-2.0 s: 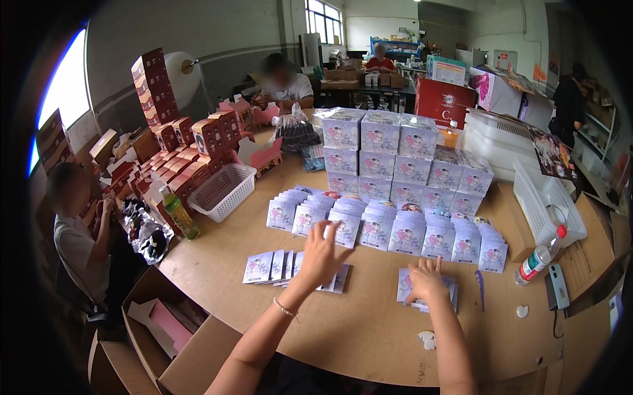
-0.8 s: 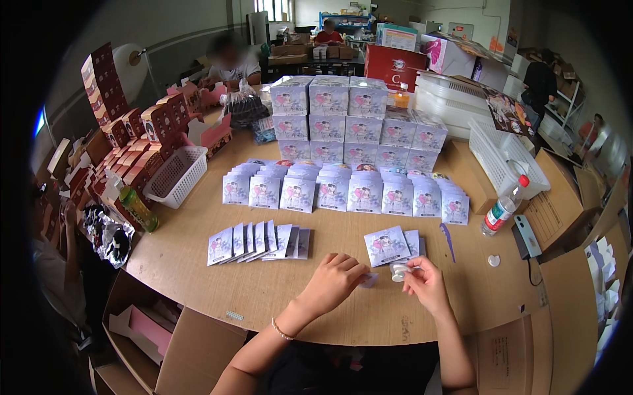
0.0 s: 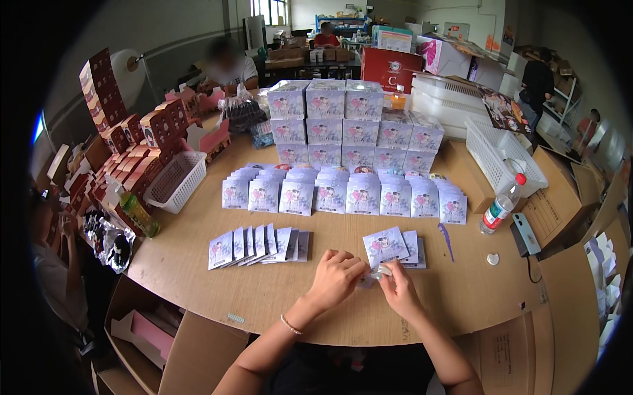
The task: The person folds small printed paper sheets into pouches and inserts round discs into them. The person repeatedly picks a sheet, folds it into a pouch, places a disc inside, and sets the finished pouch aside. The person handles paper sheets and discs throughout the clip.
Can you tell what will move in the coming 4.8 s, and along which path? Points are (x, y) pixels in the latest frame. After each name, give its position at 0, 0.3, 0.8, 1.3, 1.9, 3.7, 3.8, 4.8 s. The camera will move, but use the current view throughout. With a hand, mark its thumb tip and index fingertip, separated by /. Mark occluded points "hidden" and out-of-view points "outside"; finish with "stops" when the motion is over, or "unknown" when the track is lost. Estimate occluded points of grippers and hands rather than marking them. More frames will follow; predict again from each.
lilac printed paper pouch: (362, 278) (363, 280) (364, 280) (317, 244) (335, 233) (325, 236) (326, 236) (318, 232)
small white cutter: (382, 271) (385, 269) (383, 271) (377, 293) hidden hidden hidden hidden
left hand: (361, 273)/(364, 270) (362, 274)/(365, 272) (362, 271)/(365, 270) (302, 228)/(309, 234) (359, 245)/(320, 209) (350, 248)/(313, 214) (349, 248)/(312, 214) (343, 242)/(303, 217)
right hand: (381, 275)/(382, 269) (384, 271)/(386, 268) (379, 277)/(382, 272) (380, 295)/(385, 290) (356, 255)/(352, 241) (342, 235)/(345, 232) (342, 236)/(345, 232) (336, 232)/(338, 225)

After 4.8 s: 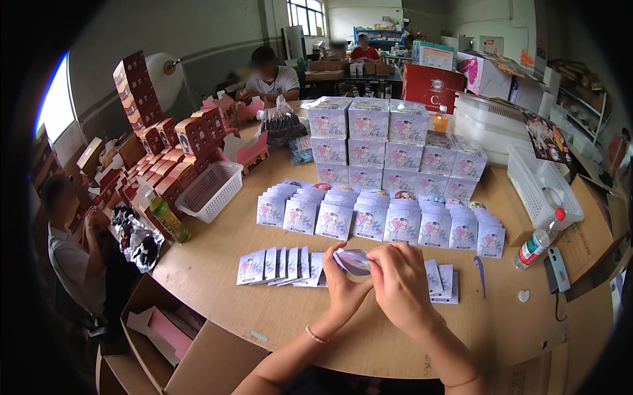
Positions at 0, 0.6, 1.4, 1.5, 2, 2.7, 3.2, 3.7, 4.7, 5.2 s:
lilac printed paper pouch: (353, 263) (360, 266) (367, 266) (366, 265) (359, 264) (418, 252) (463, 240) stops
lilac printed paper pouch: (432, 277) (432, 277) (432, 277) (432, 277) (432, 277) (432, 277) (432, 277) (430, 275) (402, 297) (414, 317)
purple picture disc: (354, 260) (362, 262) (383, 242) (387, 239) (361, 257) hidden hidden hidden hidden hidden
left hand: (378, 272)/(339, 243) (386, 275)/(342, 241) (385, 276)/(351, 242) (386, 275)/(349, 240) (384, 275)/(346, 237) (395, 300)/(369, 248) (396, 302)/(402, 270) (395, 303)/(402, 276) (392, 287)/(389, 284) (400, 302)/(406, 296)
right hand: (373, 266)/(376, 260) (379, 261)/(382, 257) (401, 243)/(404, 240) (407, 240)/(408, 237) (376, 258)/(380, 254) (431, 249)/(430, 246) (468, 240)/(472, 227) (468, 241)/(467, 220) (402, 298)/(410, 291) (427, 316)/(434, 310)

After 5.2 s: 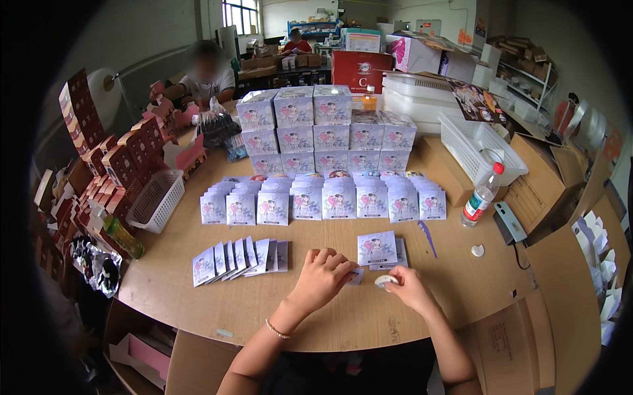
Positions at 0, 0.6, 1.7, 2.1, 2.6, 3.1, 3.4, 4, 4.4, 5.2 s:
lilac printed paper pouch: (352, 276) (355, 275) (341, 278) (342, 278) (341, 280) (340, 283) (328, 300) (331, 280) (337, 280) (341, 273)
small white cutter: (386, 281) (369, 271) (373, 267) (367, 271) (365, 270) (376, 260) (359, 277) (368, 271) (361, 273) (362, 268)
left hand: (349, 275)/(354, 267) (349, 274)/(351, 271) (345, 274)/(346, 269) (346, 274)/(350, 268) (349, 269)/(349, 267) (349, 269)/(347, 269) (348, 267)/(356, 273) (342, 274)/(344, 267) (343, 276)/(342, 273) (344, 267)/(345, 263)
right hand: (382, 285)/(388, 278) (369, 276)/(368, 269) (374, 270)/(374, 269) (368, 275)/(368, 272) (366, 275)/(366, 269) (376, 262)/(376, 262) (361, 276)/(356, 276) (371, 272)/(368, 268) (363, 277)/(360, 271) (357, 270)/(361, 266)

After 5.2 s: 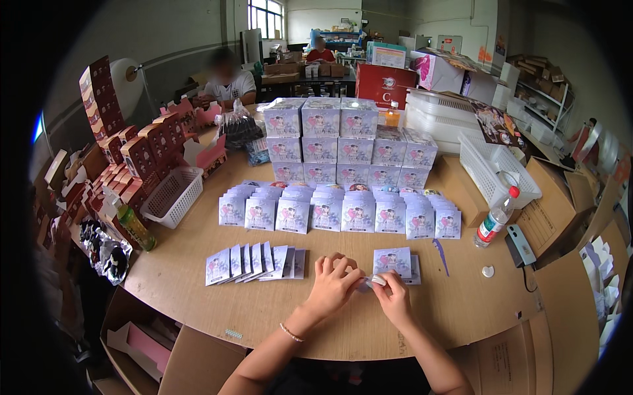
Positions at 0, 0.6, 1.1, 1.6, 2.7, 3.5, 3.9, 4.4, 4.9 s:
lilac printed paper pouch: (362, 284) (364, 283) (366, 282) (368, 281) (367, 283) (324, 257) (326, 264) (345, 267) (354, 289)
small white cutter: (378, 280) (379, 280) (380, 281) (381, 278) (378, 281) (388, 306) stops
dark red picture disc: hidden hidden hidden hidden hidden hidden hidden (345, 267) (355, 285)
left hand: (359, 279)/(361, 275) (363, 277)/(364, 275) (363, 278)/(364, 275) (365, 278)/(365, 275) (367, 276)/(366, 274) (305, 241)/(312, 243) (325, 253)/(329, 244) (364, 291)/(341, 245) (356, 325)/(369, 279)
right hand: (372, 283)/(376, 279) (374, 281)/(377, 281) (378, 281)/(380, 283) (377, 281)/(381, 283) (375, 283)/(379, 285) (387, 308)/(397, 300) (338, 293)/(334, 271) (373, 253)/(362, 249) (367, 275)/(357, 269)

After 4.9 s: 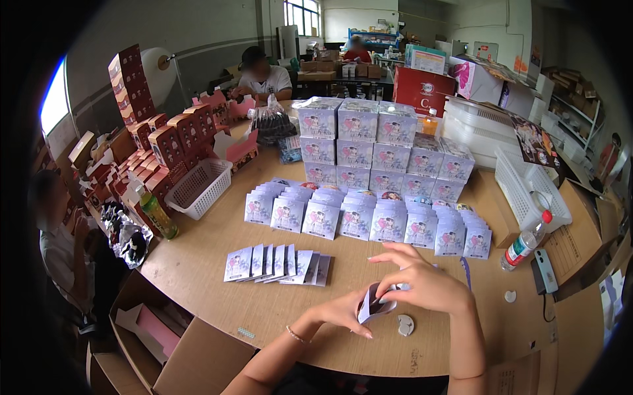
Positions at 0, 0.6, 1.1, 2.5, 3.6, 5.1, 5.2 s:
lilac printed paper pouch: (375, 305) (362, 305) (352, 307) (386, 234) stops
lilac printed paper pouch: (410, 284) (410, 284) (410, 284) (410, 284) (406, 277) (386, 301) (385, 301)
small white cutter: (405, 324) (405, 324) (405, 324) (405, 324) (405, 324) (393, 294) (393, 294)
dark red picture disc: (377, 300) (365, 283) (358, 296) hidden hidden hidden hidden
left hand: (371, 340)/(391, 294) (338, 330)/(393, 293) (318, 319)/(387, 297) (361, 262)/(364, 254) (376, 277)/(377, 268) (380, 289)/(380, 286) (381, 288)/(380, 286)
right hand: (390, 292)/(380, 285) (384, 270)/(379, 266) (379, 293)/(371, 283) (396, 233)/(399, 225) (419, 286)/(423, 261) (390, 298)/(392, 293) (390, 299)/(392, 294)

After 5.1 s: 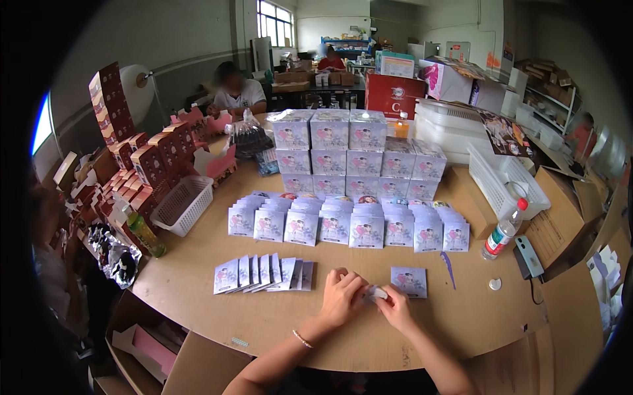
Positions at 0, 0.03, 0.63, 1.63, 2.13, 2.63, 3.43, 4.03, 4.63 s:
lilac printed paper pouch: (366, 294) (366, 294) (323, 268) (337, 277) (342, 278) (331, 275) (336, 277) (332, 272) (328, 275)
small white cutter: (378, 292) (378, 292) (366, 302) (394, 316) stops
teal picture disc: hidden hidden hidden (340, 283) (346, 274) (347, 270) (347, 264) (344, 253) (338, 259)
left hand: (365, 288)/(365, 286) (365, 287)/(365, 285) (306, 254)/(309, 261) (363, 291)/(332, 253) (361, 292)/(329, 251) (362, 288)/(320, 249) (363, 287)/(319, 252) (359, 283)/(314, 249) (358, 282)/(311, 249)
right hand: (377, 297)/(377, 291) (376, 298)/(377, 293) (374, 305)/(383, 304) (374, 271)/(363, 257) (358, 276)/(361, 273) (365, 268)/(367, 263) (365, 263)/(367, 257) (355, 258)/(357, 242) (350, 265)/(350, 246)

